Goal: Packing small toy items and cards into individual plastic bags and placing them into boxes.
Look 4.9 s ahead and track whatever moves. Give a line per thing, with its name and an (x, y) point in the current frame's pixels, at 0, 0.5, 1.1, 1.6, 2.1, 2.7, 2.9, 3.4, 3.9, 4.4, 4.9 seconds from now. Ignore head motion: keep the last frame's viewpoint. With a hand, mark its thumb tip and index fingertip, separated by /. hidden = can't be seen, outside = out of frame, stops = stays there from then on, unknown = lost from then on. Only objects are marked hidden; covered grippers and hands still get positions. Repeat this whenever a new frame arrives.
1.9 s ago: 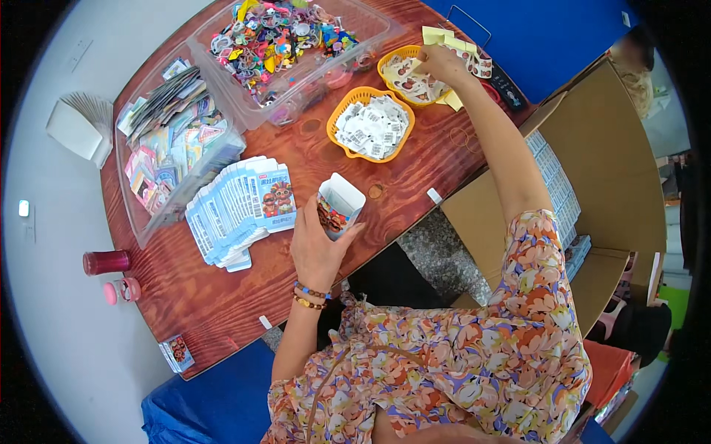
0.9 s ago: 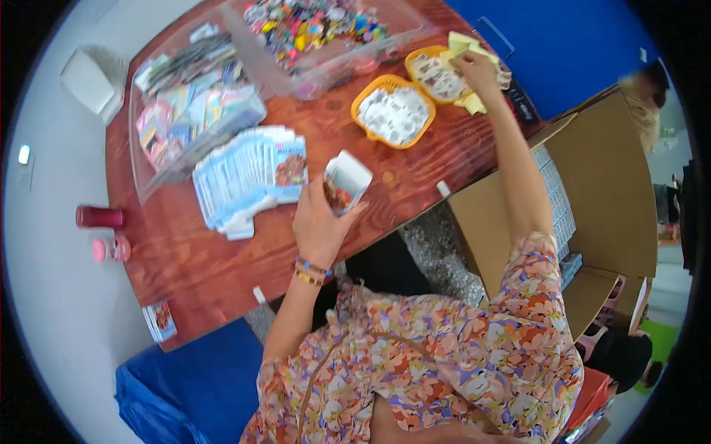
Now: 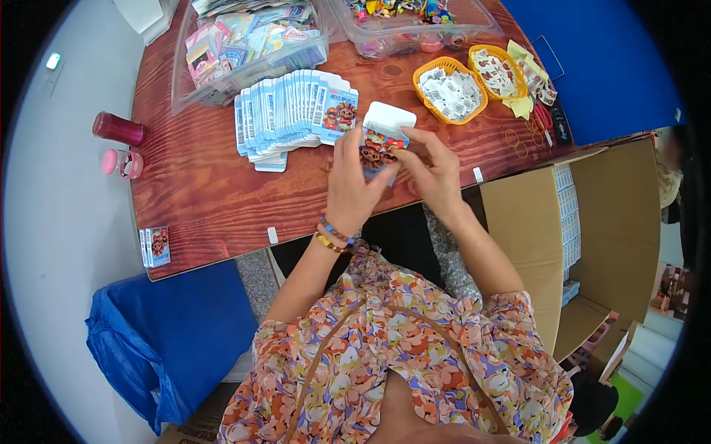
blue cartoon-printed paper box: (382, 142) (380, 183) (384, 199) (379, 202) (381, 205) (350, 216) (255, 207) (169, 234) (165, 243) stops
blue cartoon-printed paper box: (339, 115) (339, 115) (339, 115) (339, 115) (339, 115) (339, 115) (339, 115) (347, 117) (349, 153) (359, 162) (358, 157)
left hand: (393, 167)/(356, 124) (372, 190)/(366, 160) (377, 203)/(360, 168) (373, 204)/(357, 165) (373, 208)/(367, 178) (344, 219)/(338, 192) (257, 212)/(240, 192) (164, 234)/(148, 223) (310, 195)/(291, 178) (340, 186)/(323, 160) (368, 184)/(335, 149)
right hand: (400, 153)/(404, 131) (399, 167)/(391, 155) (395, 174)/(381, 168) (394, 180)/(379, 170) (399, 194)/(386, 175) (374, 203)/(359, 189) (366, 188)/(351, 173) (352, 138)/(342, 109) (363, 175)/(358, 151) (379, 136)/(386, 128) (372, 138)/(374, 138)

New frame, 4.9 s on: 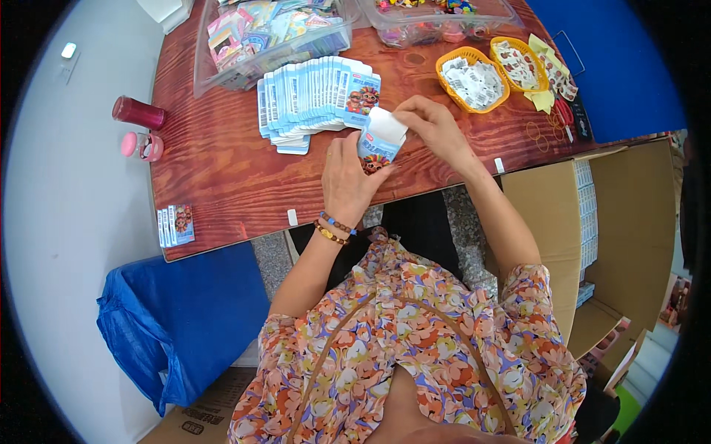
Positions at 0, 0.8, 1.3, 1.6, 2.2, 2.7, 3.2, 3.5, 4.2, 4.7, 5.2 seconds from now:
blue cartoon-printed paper box: (380, 143) (380, 174) (391, 191) (393, 193) (393, 190) (400, 162) (310, 156) (306, 163) (308, 129) (348, 128) (372, 139)
pale green card packet: hidden hidden hidden hidden hidden hidden hidden hidden (309, 10) (353, 110) hidden
left hand: (389, 170)/(358, 134) (377, 179)/(365, 145) (385, 192)/(370, 156) (385, 194)/(366, 155) (389, 191)/(380, 151) (376, 172)/(356, 137) (344, 167)/(291, 139) (336, 177)/(285, 149) (333, 151)/(285, 128) (362, 148)/(317, 109) (375, 158)/(335, 114)
right hand: (394, 124)/(397, 125) (400, 148)/(392, 138) (404, 155)/(390, 151) (406, 158)/(392, 150) (413, 170)/(398, 148) (411, 141)/(400, 129) (313, 55)/(315, 55) (288, 36)/(301, 25) outside (370, 100)/(373, 92) outside

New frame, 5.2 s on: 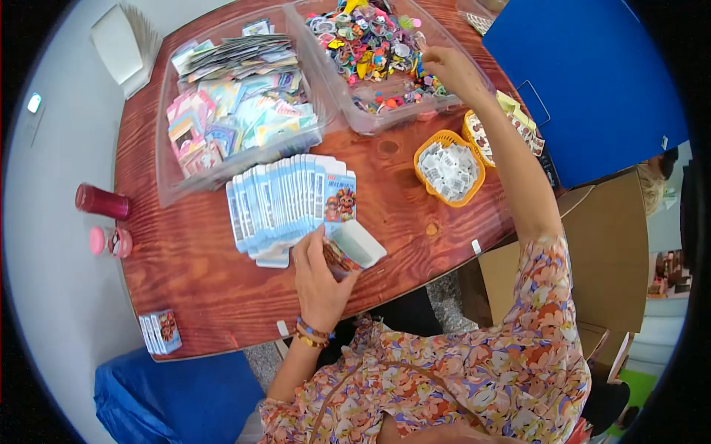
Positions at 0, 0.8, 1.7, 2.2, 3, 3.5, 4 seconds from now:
blue cartoon-printed paper box: (352, 248) (342, 245) (352, 220) (365, 231) (343, 217) (359, 223) (358, 223)
lavender hair tie with bow: hidden (412, 89) (394, 74) (390, 102) (375, 78) (361, 199) hidden
left hand: (356, 264)/(313, 226) (353, 267)/(316, 217) (371, 245)/(328, 209) (378, 259)/(336, 223) (363, 243)/(320, 212) (371, 242)/(331, 210) (375, 245)/(340, 206)
right hand: (423, 67)/(422, 62) (415, 89)/(414, 88) (399, 71)/(402, 76) (395, 98)/(393, 101) (382, 76)/(380, 81) (375, 202)/(376, 191) (388, 215)/(389, 207)

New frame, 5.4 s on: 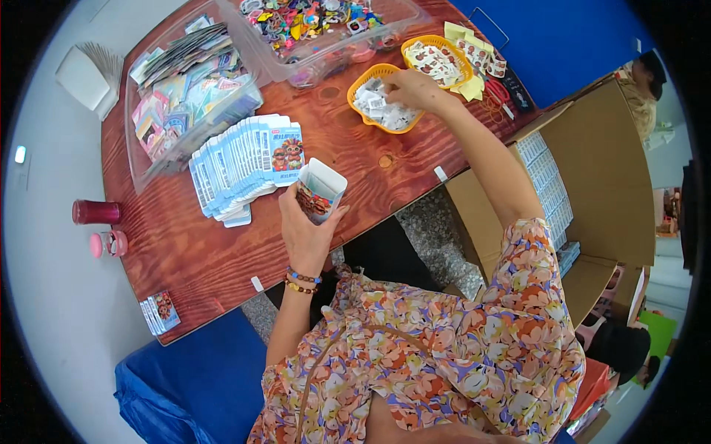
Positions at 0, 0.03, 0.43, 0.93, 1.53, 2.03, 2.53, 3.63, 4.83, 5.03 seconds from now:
blue cartoon-printed paper box: (319, 191) (320, 190) (332, 181) (352, 156) (333, 177) (337, 161) (306, 173) (317, 221) (322, 239) (331, 245)
small white sachet: hidden hidden (398, 83) (358, 146) hidden hidden hidden hidden hidden hidden
small printed sticker: hidden hidden hidden hidden (419, 57) (367, 111) hidden hidden hidden hidden
left hand: (344, 209)/(299, 183) (344, 209)/(299, 182) (352, 202)/(310, 172) (365, 178)/(327, 148) (352, 197)/(311, 167) (353, 184)/(308, 158) (333, 189)/(281, 171) (314, 225)/(298, 201) (320, 239)/(296, 202) (325, 246)/(310, 211)
right hand: (390, 101)/(391, 95) (390, 98)/(392, 94) (402, 78)/(401, 79) (361, 139)/(356, 135) (418, 59)/(428, 58) (385, 96)/(390, 96) (337, 175)/(328, 158) (330, 193)/(314, 188) (336, 224)/(310, 208) (348, 232)/(322, 217)

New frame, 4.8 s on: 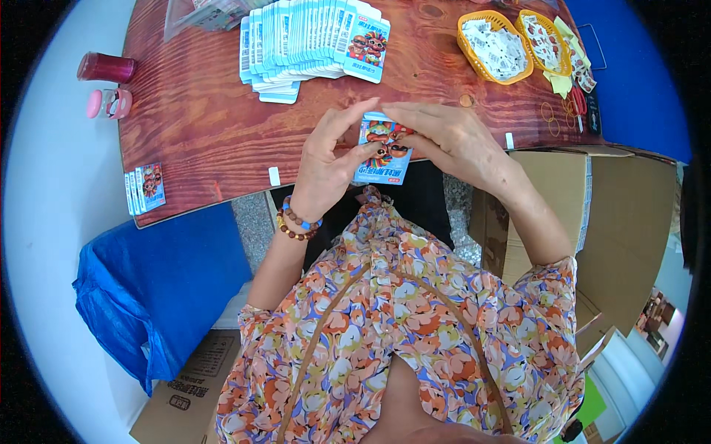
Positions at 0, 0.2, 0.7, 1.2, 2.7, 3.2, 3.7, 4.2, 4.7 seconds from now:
blue cartoon-printed paper box: (383, 150) (388, 161) (396, 160) (402, 160) (402, 166) (365, 171) (159, 179) (158, 187) (158, 187)
blue cartoon-printed paper box: (367, 47) (367, 47) (367, 47) (367, 47) (367, 47) (367, 47) (375, 50) (370, 85) (379, 105)
left hand: (376, 149)/(368, 98) (378, 160)/(379, 114) (387, 163)/(388, 118) (389, 164)/(390, 116) (389, 168)/(393, 124) (360, 168)/(357, 143) (160, 176)/(148, 158) (309, 140)/(298, 125) (353, 125)/(346, 97)
right hand: (407, 140)/(387, 110) (413, 154)/(393, 126) (420, 153)/(403, 128) (417, 155)/(398, 123) (427, 167)/(412, 143) (396, 159)/(381, 141) (372, 88)/(359, 57) (393, 126)/(385, 103) (399, 70)/(394, 65)

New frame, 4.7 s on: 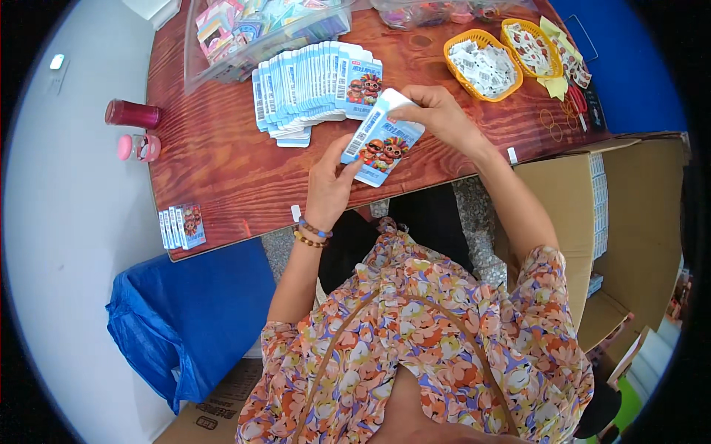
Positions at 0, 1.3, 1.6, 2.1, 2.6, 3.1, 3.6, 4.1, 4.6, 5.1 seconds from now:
blue cartoon-printed paper box: (383, 140) (377, 153) (382, 174) (390, 187) (393, 196) (399, 190) (401, 182) (308, 158) (287, 162) (303, 109)
pale green card packet: hidden hidden hidden hidden hidden hidden hidden hidden (301, 9) (297, 62)
left hand: (361, 161)/(353, 136) (362, 152)/(349, 126) (370, 172)/(355, 134) (384, 188)/(377, 151) (386, 195)/(373, 154) (394, 189)/(384, 149) (380, 172)/(370, 137) (338, 166)/(275, 134) (315, 170)/(267, 149) (319, 122)/(265, 94)
right hand: (395, 106)/(391, 101) (400, 145)/(394, 121) (404, 150)/(396, 139) (408, 153)/(398, 146) (405, 163)/(391, 156) (415, 171)/(401, 146) (407, 149)/(395, 135) (316, 102)/(318, 102) (299, 9)/(307, 1) (303, 29)/(313, 26)

